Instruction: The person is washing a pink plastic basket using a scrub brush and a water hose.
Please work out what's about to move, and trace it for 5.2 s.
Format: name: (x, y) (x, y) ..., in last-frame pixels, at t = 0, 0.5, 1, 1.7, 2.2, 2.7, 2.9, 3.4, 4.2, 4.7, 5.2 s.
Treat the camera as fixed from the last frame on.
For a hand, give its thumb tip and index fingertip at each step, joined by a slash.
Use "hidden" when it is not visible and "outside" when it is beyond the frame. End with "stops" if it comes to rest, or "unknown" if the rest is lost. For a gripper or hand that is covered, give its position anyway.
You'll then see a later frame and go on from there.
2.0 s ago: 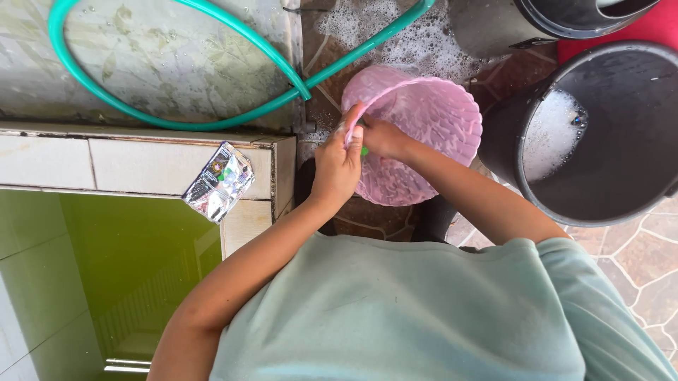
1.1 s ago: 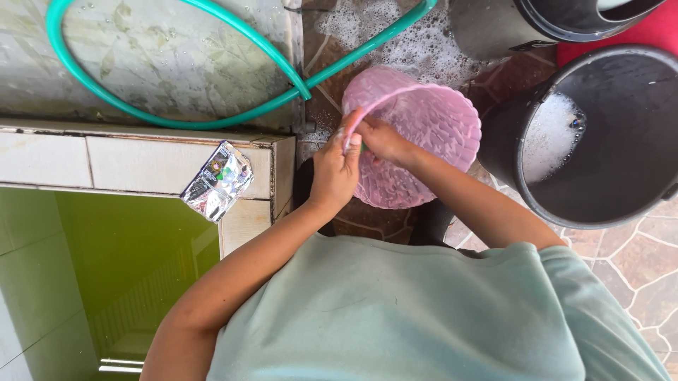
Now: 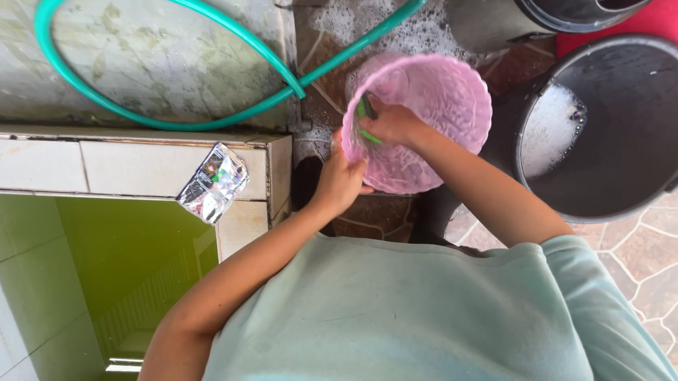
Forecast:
pink plastic basket: (416, 123) (407, 127) (407, 131) (404, 129) (415, 130) (408, 137) (413, 144) (409, 134) (420, 139) (403, 134) (405, 129)
green scrub brush: (367, 120) (358, 139) (357, 139) (352, 140) (361, 117) (357, 153) (362, 157) (358, 144) (356, 136) stops
left hand: (364, 159)/(344, 126) (349, 129)/(346, 117) (348, 136)/(344, 109) (342, 135)/(340, 118) (356, 126)/(346, 105) (358, 131)/(357, 105) (361, 133)/(361, 108) (349, 126)/(346, 103) (363, 140)/(358, 110) (347, 119)/(344, 111) (346, 126)/(344, 122)
right hand: (363, 121)/(374, 96) (349, 133)/(357, 112) (355, 135)/(366, 113) (357, 143)/(369, 114) (354, 124)/(368, 101) (347, 139)/(354, 123) (353, 144)/(358, 126) (356, 135)/(363, 118) (350, 120)/(355, 117) (348, 123)/(344, 131) (360, 123)/(352, 123)

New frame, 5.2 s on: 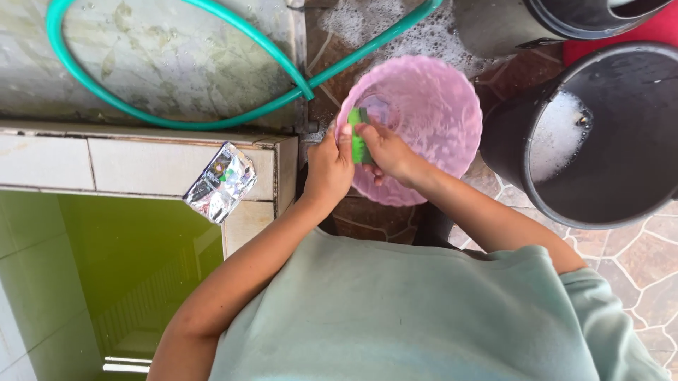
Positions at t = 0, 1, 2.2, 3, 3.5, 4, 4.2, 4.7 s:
pink plastic basket: (409, 130) (430, 126) (405, 100) stops
green scrub brush: (359, 135) (395, 107) (521, 112) hidden hidden hidden hidden hidden
green water hose: (204, 4) (204, 4) outside outside (184, 3) (213, 40) (210, 48) (248, 113)
left hand: (350, 128)/(349, 123) (380, 118)/(384, 94) (284, 76)/(287, 50) (309, 11)/(327, 1) (347, 40)/(360, 35) (374, 71)/(386, 60) (380, 76)/(390, 64) (389, 55)/(393, 27)
right hand: (364, 124)/(356, 124) (400, 119)/(395, 106) (555, 114)/(548, 105) unknown

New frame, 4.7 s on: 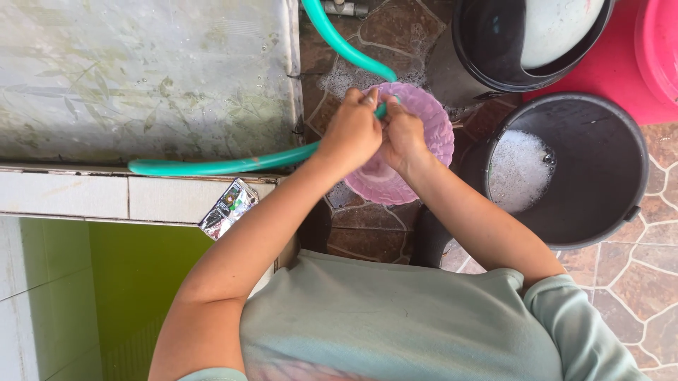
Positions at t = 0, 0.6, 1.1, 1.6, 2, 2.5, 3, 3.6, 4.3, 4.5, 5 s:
pink plastic basket: (396, 143) (396, 139) (388, 134) (387, 128) (385, 108) (379, 80) (381, 78) (357, 98) (358, 104) (367, 104) (366, 108)
green water hose: (254, 162) (284, 232) (269, 247) (259, 263) (267, 253) (281, 221) (278, 240) (284, 243) (290, 236) (294, 234) (294, 241)
left hand: (372, 111)/(374, 90) (394, 101)/(401, 108) (375, 150)/(374, 151) (354, 180)/(354, 174) (392, 122)/(384, 120) (379, 90)/(373, 88) (380, 85)/(389, 66) (375, 127)/(377, 87) (382, 110)/(383, 100) (365, 114)/(374, 93) (377, 109)/(369, 71)
right hand: (392, 96)/(375, 97) (381, 136)/(362, 139) (373, 152)/(351, 160) (359, 165)/(341, 176) (376, 149)/(355, 156) (387, 131)/(364, 133) (369, 154)/(349, 158) (369, 145)/(353, 151) (380, 143)/(362, 148) (382, 138)/(363, 147) (370, 146)/(356, 162)

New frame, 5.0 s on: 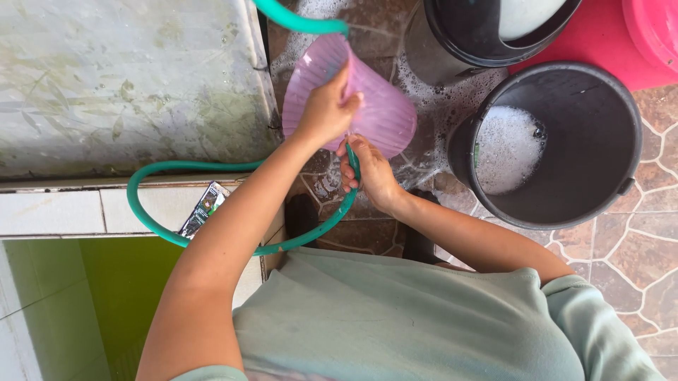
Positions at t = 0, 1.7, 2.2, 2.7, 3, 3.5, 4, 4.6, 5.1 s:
pink plastic basket: (349, 97) (378, 112) (378, 112) (378, 112) (382, 112) (361, 88) (362, 118) (362, 105) (357, 112)
green water hose: (279, 248) (273, 237) (275, 235) (277, 232) (296, 215) (273, 238) (279, 237) (267, 250) (265, 247)
right hand: (354, 139)/(342, 156) (369, 113)/(352, 128) (368, 109)/(353, 126) (384, 115)/(362, 122) (430, 93)/(405, 93) (397, 107)/(375, 111) (369, 116)/(363, 119) (356, 131)/(347, 134) (332, 120)/(319, 125)

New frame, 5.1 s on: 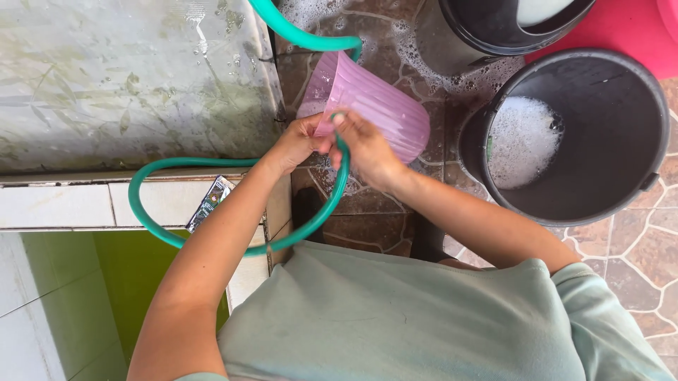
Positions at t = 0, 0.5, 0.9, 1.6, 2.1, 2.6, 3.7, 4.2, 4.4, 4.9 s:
pink plastic basket: (364, 108) (367, 108) (368, 113) (366, 131) (367, 127) (373, 129) (425, 111) (421, 123) stops
green water hose: (269, 248) (264, 243) (266, 231) (281, 226) (297, 219) (305, 217) (251, 235) (233, 206) (223, 215) (194, 151)
left hand: (333, 136)/(345, 122) (343, 125)/(346, 106) (338, 109)/(344, 100) (359, 110)/(371, 135) (380, 111)/(403, 123) (379, 115)/(400, 119) (438, 99)/(442, 101) (407, 134)/(403, 148) (372, 142)/(367, 135) (326, 132)/(337, 120)
right hand: (338, 118)/(324, 122) (345, 114)/(331, 118) (372, 137)/(359, 138) (372, 144)/(361, 149) (370, 145)/(358, 150) (373, 146)/(359, 150) (440, 135)/(424, 132) (435, 92)/(420, 95) (399, 85)/(383, 89) (385, 93)/(374, 100)

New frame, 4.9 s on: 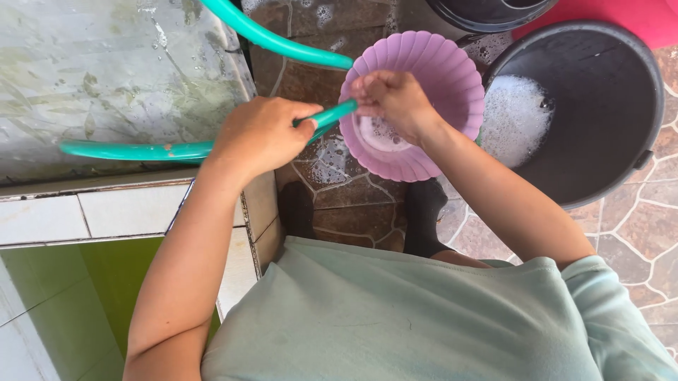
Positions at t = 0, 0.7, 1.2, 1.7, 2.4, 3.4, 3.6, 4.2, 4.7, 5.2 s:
pink plastic basket: (411, 106) (417, 108) (415, 106) (418, 124) (423, 131) (426, 136) (425, 134) (422, 134) (420, 148) (413, 131)
green water hose: (169, 151) (221, 138) (233, 116) (245, 123) (254, 100) (262, 95) (261, 93) (261, 92) (269, 99) (248, 90)
left hand: (309, 122)/(320, 109) (366, 94)/(366, 59) (349, 114)/(351, 60) (351, 108)/(363, 61) (372, 92)/(395, 58) (381, 92)/(409, 59) (380, 91)/(409, 59) (380, 89)/(408, 57) (388, 103)/(421, 74) (363, 81)/(396, 48)
right hand: (369, 77)/(358, 85) (395, 36)/(383, 43) (390, 91)/(381, 83) (392, 130)/(386, 113) (412, 119)/(412, 115) (402, 110)/(399, 110) (408, 118)/(405, 115) (376, 116)/(379, 115) (364, 92)/(366, 105) (387, 166)/(379, 156)

